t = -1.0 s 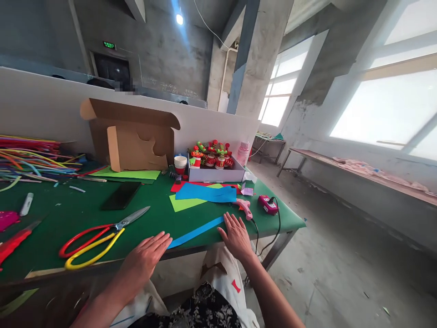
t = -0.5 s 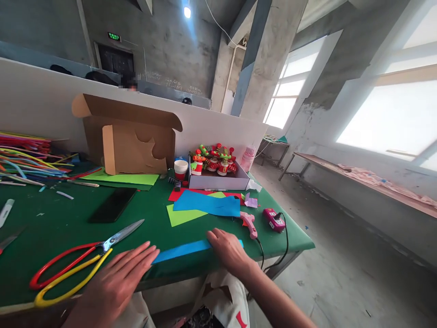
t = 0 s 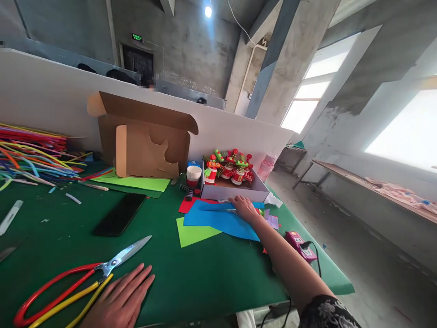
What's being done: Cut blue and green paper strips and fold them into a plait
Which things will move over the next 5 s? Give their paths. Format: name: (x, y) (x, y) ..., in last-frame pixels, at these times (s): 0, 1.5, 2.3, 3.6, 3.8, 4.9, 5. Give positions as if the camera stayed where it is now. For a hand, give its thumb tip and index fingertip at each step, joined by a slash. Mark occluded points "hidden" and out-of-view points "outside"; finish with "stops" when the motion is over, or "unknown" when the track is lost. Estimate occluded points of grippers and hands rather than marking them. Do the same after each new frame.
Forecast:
blue paper strip: (220, 215) (179, 291) (181, 291) (180, 289) (181, 289) (186, 288) (185, 288)
left hand: (135, 298)/(157, 279) (145, 315)/(156, 283) (136, 309)/(150, 300) (134, 286)/(130, 301) (134, 287)/(131, 300) (125, 300)/(177, 288) (123, 301)/(176, 289)
right hand: (230, 208)/(228, 201) (172, 298)/(172, 277) (218, 289)/(208, 282) (224, 265)/(230, 278) (224, 265)/(231, 278) (230, 271)/(233, 282) (230, 271)/(234, 282)

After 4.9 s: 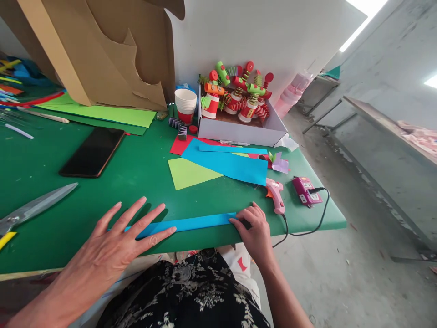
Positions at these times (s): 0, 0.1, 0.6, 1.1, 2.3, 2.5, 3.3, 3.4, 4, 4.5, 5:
blue paper strip: (188, 223) (187, 223) (187, 223) (186, 222) (178, 221) stops
left hand: (121, 237)/(174, 229) (120, 237)/(174, 229) (124, 236)/(174, 228) (122, 237)/(172, 227) (138, 236)/(174, 225) (143, 236)/(174, 221) (169, 213)/(165, 227) (168, 212)/(166, 226) (165, 211)/(167, 221) (166, 238)/(187, 225) (164, 241)/(190, 217)
right hand: (232, 214)/(235, 223) (232, 214)/(236, 223) (235, 211)/(238, 222) (235, 211)/(239, 222) (197, 222)/(199, 209) (187, 224)/(189, 223) (189, 216)/(194, 220) (189, 216)/(194, 219) (190, 216)/(194, 218) (191, 217)/(197, 220) (224, 215)/(227, 220)

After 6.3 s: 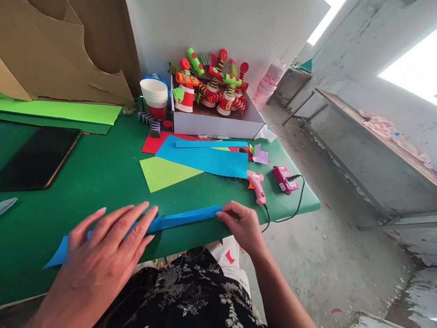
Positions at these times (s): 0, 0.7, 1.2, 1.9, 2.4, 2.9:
left hand: (142, 238)/(159, 213) (132, 224)/(129, 236) (117, 230)/(133, 233) (94, 231)/(105, 234) (89, 222)/(81, 235) (89, 219)/(78, 238)

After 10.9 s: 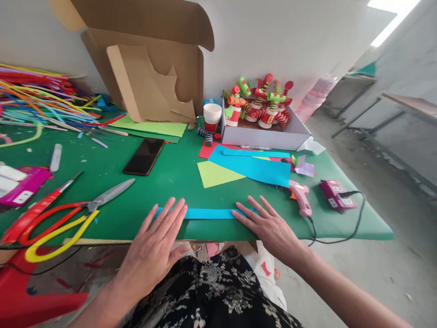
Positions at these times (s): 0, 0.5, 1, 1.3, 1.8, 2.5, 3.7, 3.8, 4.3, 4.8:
blue paper strip: (207, 214) (211, 216) (208, 216) (213, 216) (210, 217) (204, 215) (205, 216) (206, 213) (224, 242) (238, 239)
left hand: (187, 245)/(186, 207) (179, 247)/(190, 224) (185, 243)/(193, 215) (177, 245)/(185, 215) (233, 237)/(240, 212) (178, 236)/(175, 210) (164, 243)/(165, 213) (166, 242)/(167, 212) (194, 264)/(203, 251) (224, 303)/(217, 296)
right hand: (260, 225)/(231, 212) (164, 256)/(170, 219) (231, 246)/(229, 209) (256, 246)/(251, 210) (191, 237)/(204, 198) (224, 224)/(231, 200) (255, 235)/(256, 213) (271, 236)/(272, 214) (219, 272)/(208, 254) (226, 272)/(217, 256)

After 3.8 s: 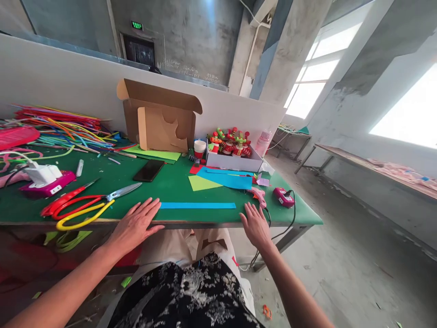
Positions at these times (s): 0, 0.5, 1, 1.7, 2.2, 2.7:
blue paper strip: (193, 205) (207, 217) (215, 213) (212, 228) (202, 228) (196, 214)
left hand: (163, 223)/(163, 205) (185, 234)/(191, 229) (206, 254)/(201, 265) (179, 240)/(173, 255) (165, 231)/(155, 246) (152, 213)/(147, 225)
right hand: (239, 215)/(240, 207) (203, 225)/(194, 229) (208, 227)/(201, 228) (243, 209)/(237, 211) (243, 217)/(238, 223) (247, 204)/(241, 214)

